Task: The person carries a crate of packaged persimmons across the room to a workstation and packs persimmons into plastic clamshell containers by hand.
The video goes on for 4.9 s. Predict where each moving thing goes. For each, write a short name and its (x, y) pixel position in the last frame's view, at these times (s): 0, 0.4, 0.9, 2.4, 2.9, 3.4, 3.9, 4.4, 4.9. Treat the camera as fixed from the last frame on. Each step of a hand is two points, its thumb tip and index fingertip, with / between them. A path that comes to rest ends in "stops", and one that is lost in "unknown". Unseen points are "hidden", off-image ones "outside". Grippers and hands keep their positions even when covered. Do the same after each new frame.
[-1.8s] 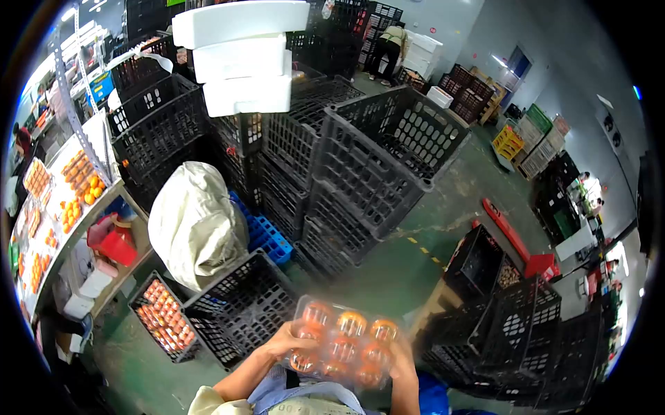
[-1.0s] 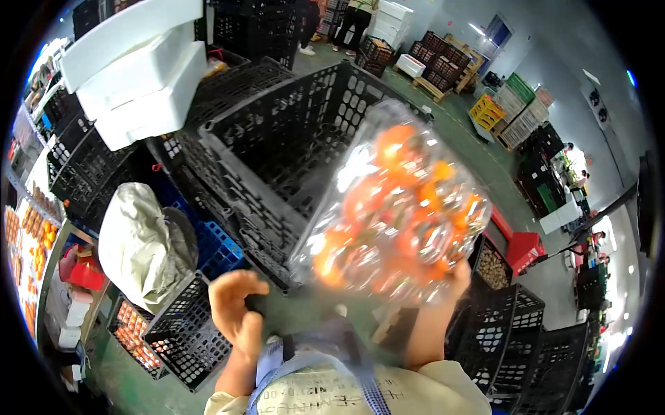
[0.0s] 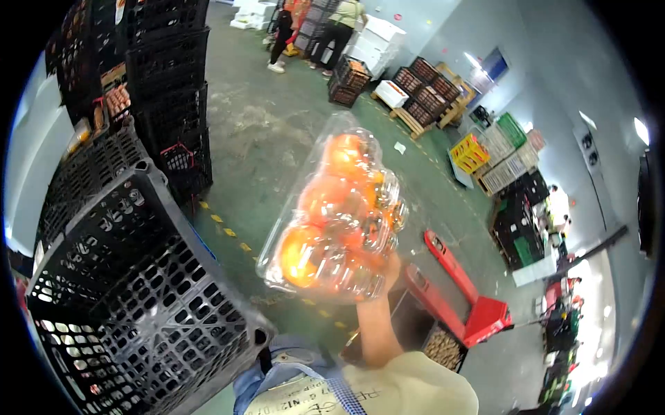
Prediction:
clear clamshell of nine persimmons: (360, 224) (364, 174) (407, 136) (433, 91) (436, 90) (432, 88) hidden hidden hidden

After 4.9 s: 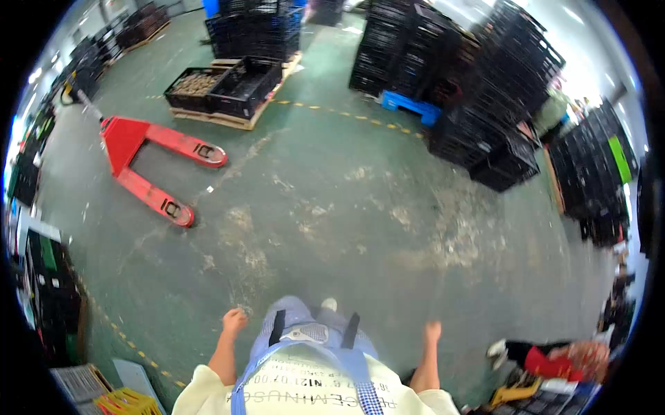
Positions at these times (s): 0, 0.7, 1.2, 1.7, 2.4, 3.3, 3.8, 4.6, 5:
left hand: (242, 314)/(243, 313) (238, 96)/(240, 97) (247, 148)/(246, 147) (281, 12)/(280, 13) (296, 24)/(295, 26) outside outside (420, 33)/(424, 36) (418, 40)/(419, 40)
right hand: (426, 325)/(428, 323) (276, 1)/outside outside outside outside outside (386, 5)/(386, 6) (388, 29)/(385, 27) (392, 31)/(391, 30)

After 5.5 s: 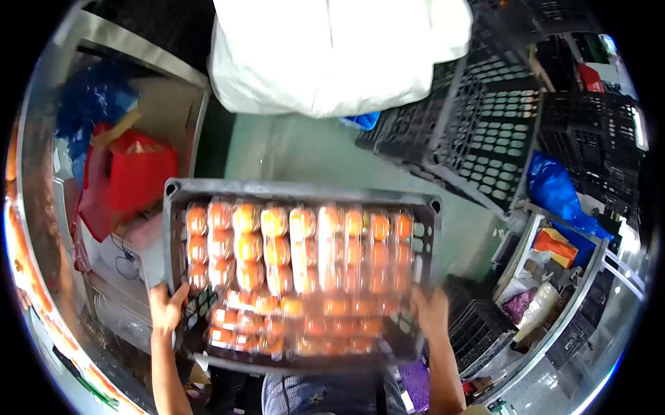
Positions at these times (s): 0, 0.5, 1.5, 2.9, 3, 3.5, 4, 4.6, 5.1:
black crate of packaged persimmons: (299, 275) (539, 272) (564, 86) (552, 86) (552, 86) (552, 86) (552, 86) hidden hidden
left hand: (185, 287)/(182, 297) outside outside (327, 347)/(324, 344) (331, 354)/(329, 350) (302, 361)/(299, 359) (209, 391)/(210, 388) (87, 403)/(83, 394) unknown
right hand: (416, 287)/(419, 297) (600, 296)/(596, 305) (614, 157)/(625, 154) (563, 110)/(564, 89) (567, 117)/(568, 93) unknown

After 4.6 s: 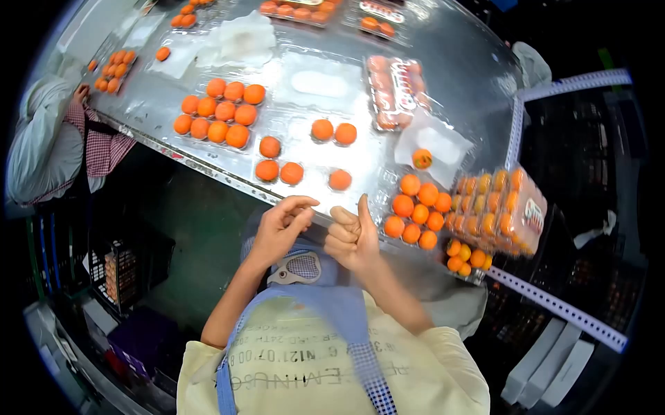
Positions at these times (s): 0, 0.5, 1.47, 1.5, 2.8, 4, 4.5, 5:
persimmon with green calyx: (346, 134) (346, 134) (346, 134) (346, 134) (340, 140) (301, 150) stops
left hand: (310, 214)/(315, 205) (279, 161)/(281, 156) (252, 162)/(255, 160) (252, 160)/(255, 159) (278, 148)/(285, 134) (290, 155)/(298, 127) (291, 150)/(299, 127) (293, 146)/(301, 129)
right hand: (366, 195)/(353, 225) (306, 142)/(278, 171) (347, 170)/(355, 165) (346, 170)/(355, 166) (325, 142)/(343, 122) (308, 140)/(290, 144) (316, 142)/(293, 147) (315, 143)/(293, 147)

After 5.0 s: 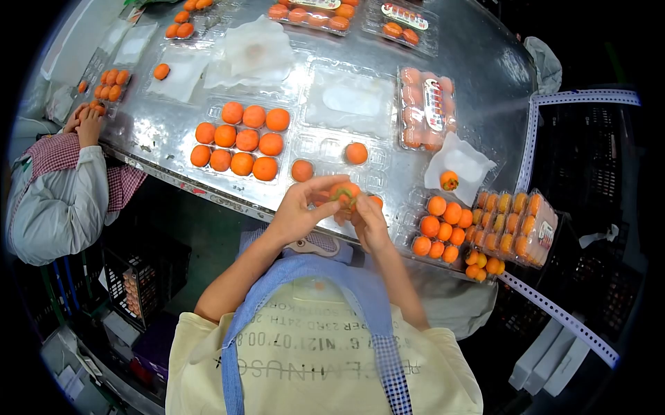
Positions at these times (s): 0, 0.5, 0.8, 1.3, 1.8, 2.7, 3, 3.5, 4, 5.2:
persimmon with green calyx: (346, 194) (343, 194) (342, 193) (337, 190) (338, 189) (337, 196) (344, 209) hidden hidden (358, 216)
left hand: (342, 204)/(347, 180) (337, 206)/(342, 178) (342, 209)/(341, 180) (331, 201)/(333, 177) (326, 198)/(325, 182) (297, 199)/(295, 196) (207, 229)/(208, 229) (261, 292)/(258, 291) (264, 280)/(261, 277) (250, 220)/(234, 201)
right hand: (362, 194)/(336, 194) (358, 196)/(333, 196) (357, 196)/(336, 193) (348, 192)/(327, 193) (345, 191)/(324, 186) (347, 196)/(327, 193) (356, 211)/(335, 206) (368, 222)/(354, 223) (365, 228)/(352, 231) (381, 216)/(346, 215)

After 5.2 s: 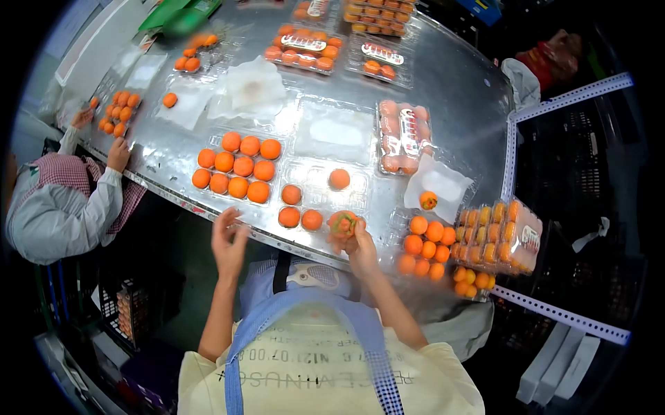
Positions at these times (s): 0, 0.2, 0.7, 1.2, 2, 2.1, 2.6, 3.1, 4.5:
persimmon with green calyx: (344, 224) (335, 226) (347, 222) (341, 238) (291, 321) (277, 336) (224, 365) hidden (230, 368)
left hand: (247, 227)/(234, 209) (326, 249)/(328, 204) (342, 241)/(346, 211) (338, 255)/(343, 227) (296, 334)/(288, 314) (284, 345)/(275, 328) (231, 374)/(218, 353) (180, 371)/(182, 359) (229, 368)/(237, 360)
right hand: (363, 219)/(333, 221) (360, 220)/(326, 222) (342, 227)/(354, 211) (350, 243)/(354, 234) (301, 316)/(298, 306) (283, 332)/(280, 324) (228, 365)/(225, 358) (184, 384)/(170, 371) outside

